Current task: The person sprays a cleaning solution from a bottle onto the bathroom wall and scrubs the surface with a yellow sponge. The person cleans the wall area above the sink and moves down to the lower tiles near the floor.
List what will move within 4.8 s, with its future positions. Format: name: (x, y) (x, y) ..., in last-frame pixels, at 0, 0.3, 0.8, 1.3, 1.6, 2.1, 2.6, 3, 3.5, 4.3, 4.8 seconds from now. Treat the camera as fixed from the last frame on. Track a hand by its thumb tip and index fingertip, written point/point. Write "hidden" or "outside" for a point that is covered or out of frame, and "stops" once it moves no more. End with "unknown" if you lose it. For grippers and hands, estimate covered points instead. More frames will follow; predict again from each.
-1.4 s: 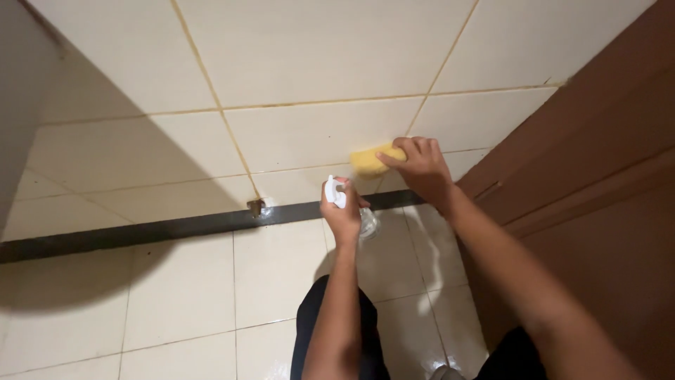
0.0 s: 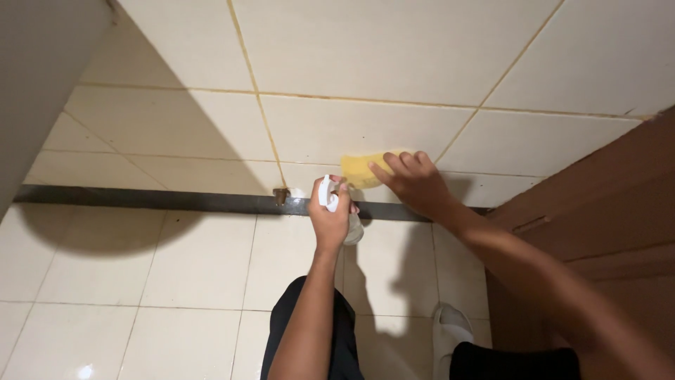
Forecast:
yellow sponge: (368, 169) (382, 103) (343, 140) (304, 136) (298, 65) (295, 165) (291, 79) (291, 92) (332, 153) (377, 149) (386, 121)
clear spray bottle with white trigger: (340, 209) (342, 206) (322, 202) (302, 209) (296, 211) (289, 210) (291, 209) (298, 210) (303, 208) (350, 208) (368, 208)
left hand: (346, 185)/(342, 181) (346, 181)/(344, 181) (325, 178)/(321, 176) (303, 184)/(296, 179) (296, 182)/(294, 189) (288, 184)/(284, 182) (291, 184)/(287, 180) (301, 184)/(299, 187) (308, 184)/(304, 177) (362, 191)/(359, 192) (380, 193)/(379, 189)
right hand: (392, 175)/(372, 162) (404, 118)/(399, 94) (371, 148)/(351, 132) (336, 144)/(310, 128) (324, 97)/(310, 51) (324, 174)/(300, 161) (321, 100)/(305, 69) (318, 114)/(301, 85) (359, 159)/(339, 144) (407, 151)/(388, 138) (416, 131)/(400, 109)

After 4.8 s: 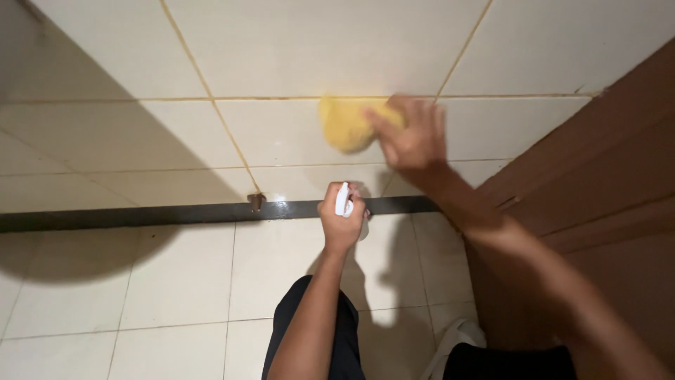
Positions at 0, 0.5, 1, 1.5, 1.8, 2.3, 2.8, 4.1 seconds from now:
yellow sponge: (355, 122) (402, 105) (396, 156) outside (446, 113) (420, 134) (590, 13) (442, 104)
clear spray bottle with white trigger: (348, 209) (359, 203) (362, 207) (376, 212) (401, 186) (478, 154) (458, 159) (421, 137)
left hand: (358, 193)/(356, 190) (372, 186)/(366, 193) (375, 194)/(373, 187) (390, 194)/(389, 186) (423, 168)/(422, 158) (506, 130)/(493, 133) (486, 137)/(482, 130) (443, 106)/(437, 98)
right hand: (386, 130)/(368, 110) (415, 122)/(416, 100) (422, 159)/(402, 147) (560, 29)/outside (463, 133)/(456, 105) (466, 144)/(470, 126) (608, 39)/outside (454, 123)/(447, 102)

